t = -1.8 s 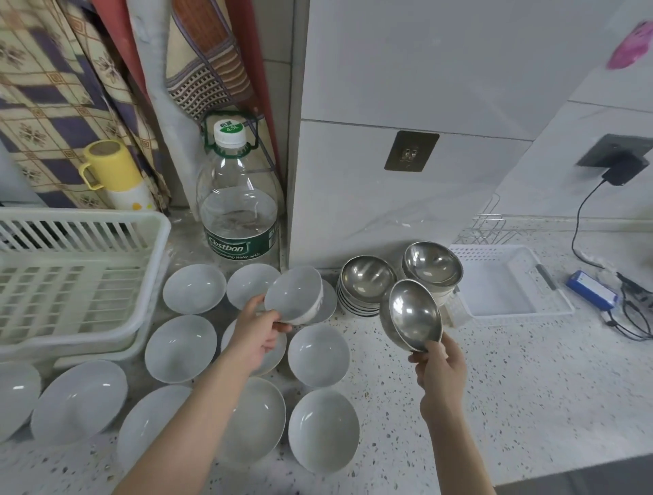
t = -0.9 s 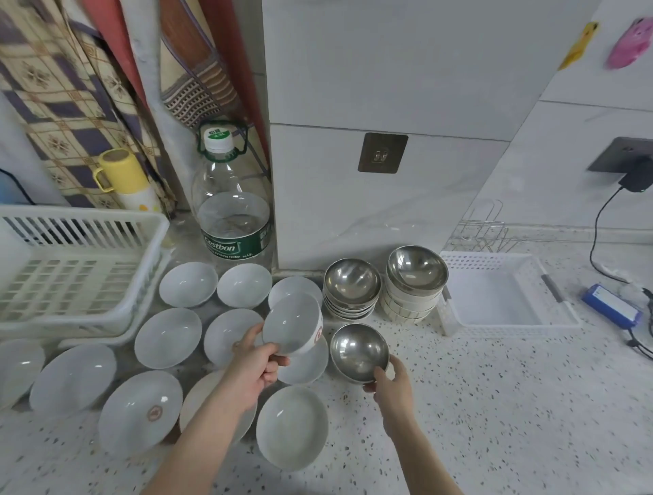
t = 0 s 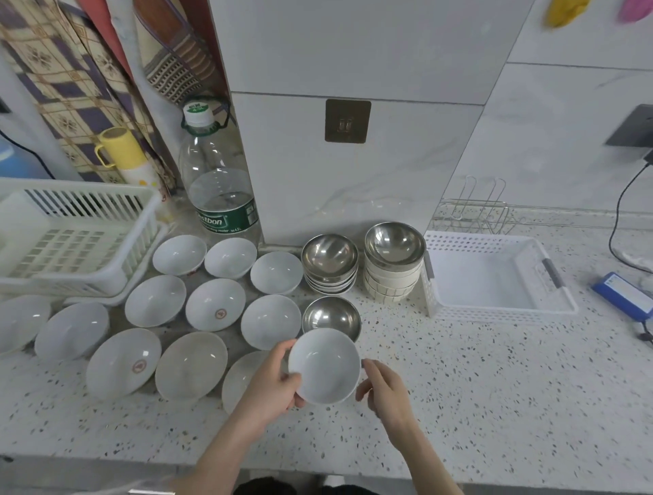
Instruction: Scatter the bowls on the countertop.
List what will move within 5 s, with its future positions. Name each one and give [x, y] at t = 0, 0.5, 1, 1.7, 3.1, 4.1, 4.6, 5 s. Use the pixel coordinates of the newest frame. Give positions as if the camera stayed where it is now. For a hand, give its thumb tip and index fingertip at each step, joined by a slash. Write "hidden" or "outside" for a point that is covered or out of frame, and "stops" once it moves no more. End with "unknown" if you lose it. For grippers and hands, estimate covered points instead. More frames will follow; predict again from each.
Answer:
white ceramic bowl with red print: [324, 365] [336, 392] [334, 395] [329, 391] [324, 390] stops
stainless steel bowl: [330, 256] [330, 256] [330, 256] [330, 256] [329, 257] [267, 270] [247, 287] [248, 292]
left hand: [294, 376]/[301, 341] [328, 395]/[311, 360] [337, 437]/[310, 359] [330, 431]/[301, 351] [312, 266]/[300, 249] [255, 291]/[258, 283] [233, 306]/[237, 296] [232, 306]/[234, 294]
right hand: [365, 361]/[351, 366] [360, 404]/[352, 386] [352, 408]/[349, 388] [349, 408]/[348, 380] [365, 295]/[361, 282] [347, 275]/[351, 270] [344, 264]/[345, 253] [358, 295]/[356, 264]

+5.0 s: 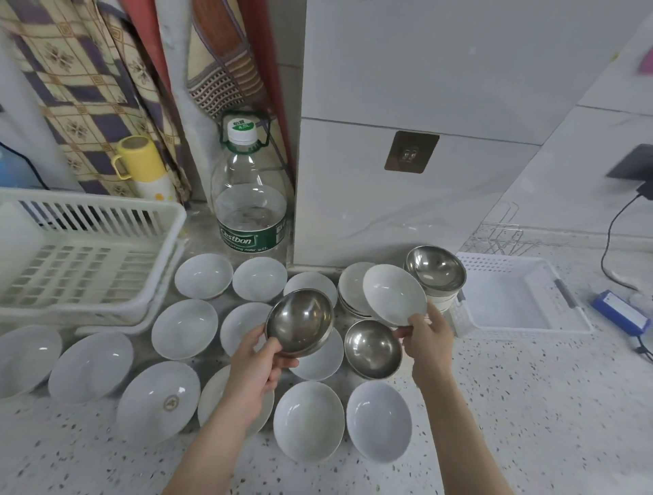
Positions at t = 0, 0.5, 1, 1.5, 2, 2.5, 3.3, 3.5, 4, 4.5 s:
stainless steel bowl: [300, 322] [382, 337] [439, 350] [446, 353] [439, 351] stops
white ceramic bowl: [394, 295] [449, 346] [466, 366] [466, 368] [456, 369] [452, 376] [414, 410] [414, 410] [418, 408] [422, 414]
left hand: [283, 337]/[282, 323] [360, 351]/[351, 331] [420, 361]/[399, 336] [431, 362]/[411, 329] [422, 363]/[393, 329] [410, 372]/[400, 359] [389, 388]/[391, 387] [386, 387]/[388, 386] [378, 381]/[381, 380] [348, 349]/[347, 346]
right hand: [414, 324]/[410, 292] [486, 384]/[487, 353] [513, 400]/[511, 372] [515, 397]/[516, 371] [507, 396]/[508, 369] [505, 408]/[508, 376] [469, 441]/[463, 400] [467, 440]/[463, 400] [466, 428]/[468, 405] [514, 419]/[506, 408]

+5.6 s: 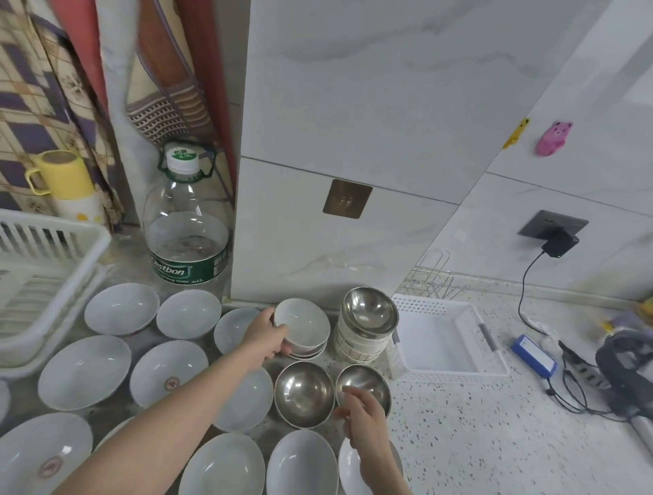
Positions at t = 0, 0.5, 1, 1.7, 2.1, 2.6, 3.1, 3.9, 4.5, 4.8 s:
white bowl with red pattern: [302, 322] [238, 320] [211, 335] [202, 332] [217, 327] [278, 339] [337, 363] [343, 381] [337, 381] [358, 391]
small white ceramic bowl: hidden [301, 329] [302, 330] [303, 324] [303, 325] [382, 332] [473, 393] [429, 412] [426, 406] [426, 405]
left hand: [280, 331]/[284, 314] [223, 343]/[230, 331] [193, 361]/[202, 347] [182, 359]/[191, 341] [199, 356]/[206, 332] [273, 371]/[275, 345] [351, 403]/[346, 378] [363, 420]/[359, 396] [359, 422]/[354, 396] [371, 433]/[372, 397]
right hand: [345, 397]/[340, 391] [322, 348]/[317, 362] [319, 351]/[317, 349] [321, 351]/[320, 328] [321, 358]/[316, 328] [401, 355]/[398, 322] [488, 419]/[482, 382] [446, 433]/[438, 397] [440, 426]/[435, 397] [436, 416]/[441, 402]

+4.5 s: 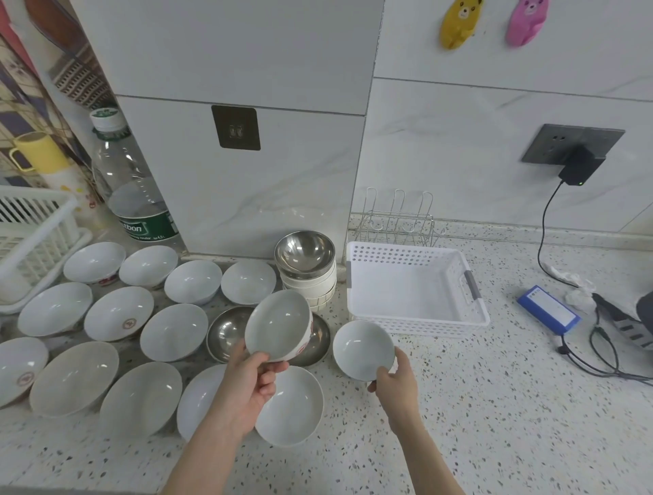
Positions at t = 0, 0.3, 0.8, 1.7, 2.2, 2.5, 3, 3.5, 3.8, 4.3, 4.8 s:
white bowl with red pattern: [279, 326] [301, 336] [370, 411] [363, 426] [363, 425] [358, 417] stops
stainless steel bowl: [304, 253] [304, 253] [304, 253] [304, 253] [304, 253] [304, 253] [304, 253] [301, 253] [277, 244] [275, 258] [249, 258]
left hand: [270, 357]/[270, 332] [281, 368]/[286, 334] [334, 424]/[349, 377] [365, 474]/[344, 387] [363, 472]/[327, 376] [322, 357]/[305, 335] [290, 254]/[277, 251] [277, 260]/[273, 247] [256, 260]/[257, 250] [256, 274]/[257, 262] [228, 275]/[234, 264]
right hand: [383, 373]/[388, 345] [378, 362]/[396, 351] [392, 404]/[388, 419] [385, 437]/[374, 424] [376, 413]/[373, 409] [404, 362]/[397, 366] [358, 289]/[348, 286] [343, 262]/[338, 257] [329, 256]/[330, 261] [331, 262]/[328, 264] [334, 263]/[321, 250]

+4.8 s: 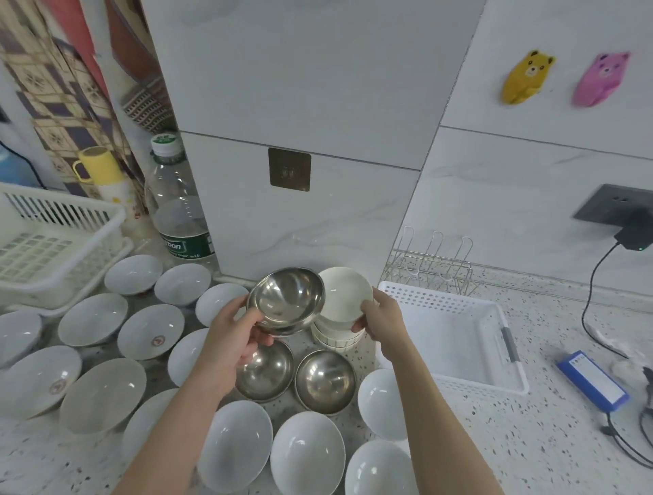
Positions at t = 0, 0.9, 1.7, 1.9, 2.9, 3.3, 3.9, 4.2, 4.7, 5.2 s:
stainless steel bowl: [287, 300] [378, 396] [474, 443] [464, 431] [459, 418] stops
cream ceramic bowl: [343, 296] [486, 391] [568, 466] [562, 471] [528, 492] outside outside stops
left hand: [263, 314]/[270, 303] [346, 399]/[355, 383] [451, 438]/[445, 407] [447, 428]/[436, 402] [458, 440]/[418, 384] [423, 418]/[421, 402] [389, 410]/[388, 391] [371, 392]/[374, 381] [326, 316]/[309, 310] [323, 321]/[329, 299]
right hand: [369, 309]/[355, 292] [489, 436]/[487, 420] outside/[569, 476] outside/[567, 476] outside/[535, 477] outside/[488, 487] outside/[486, 492] outside [448, 404]/[448, 394] [407, 402]/[411, 390]

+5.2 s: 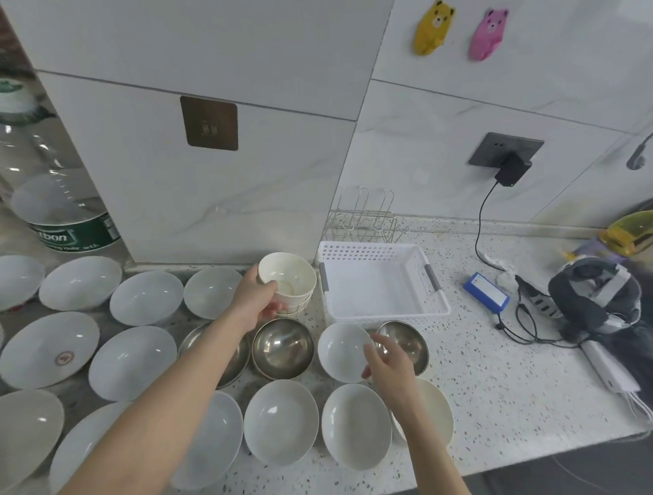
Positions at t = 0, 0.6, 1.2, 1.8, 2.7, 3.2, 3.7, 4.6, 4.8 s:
cream ceramic bowl: [287, 278] [233, 268] [238, 282] [274, 278] [417, 325] [431, 339] [475, 363] [495, 412] [490, 410]
pale yellow bowl with grid pattern: hidden [288, 285] [290, 285] [374, 276] [521, 358] [539, 356] [589, 359] stops
left hand: [271, 291]/[273, 268] [221, 295]/[222, 265] [228, 307]/[225, 275] [269, 307]/[264, 279] [410, 351]/[405, 323] [425, 364]/[420, 337] [457, 383]/[453, 341] [511, 440]/[477, 378] [503, 441]/[472, 375]
right hand: [366, 345]/[366, 334] [303, 299]/[303, 304] [304, 300]/[300, 291] [385, 307]/[373, 294] [482, 379]/[476, 351] [472, 371]/[469, 347] [502, 374]/[483, 377] [521, 427]/[494, 410] [510, 425]/[488, 406]

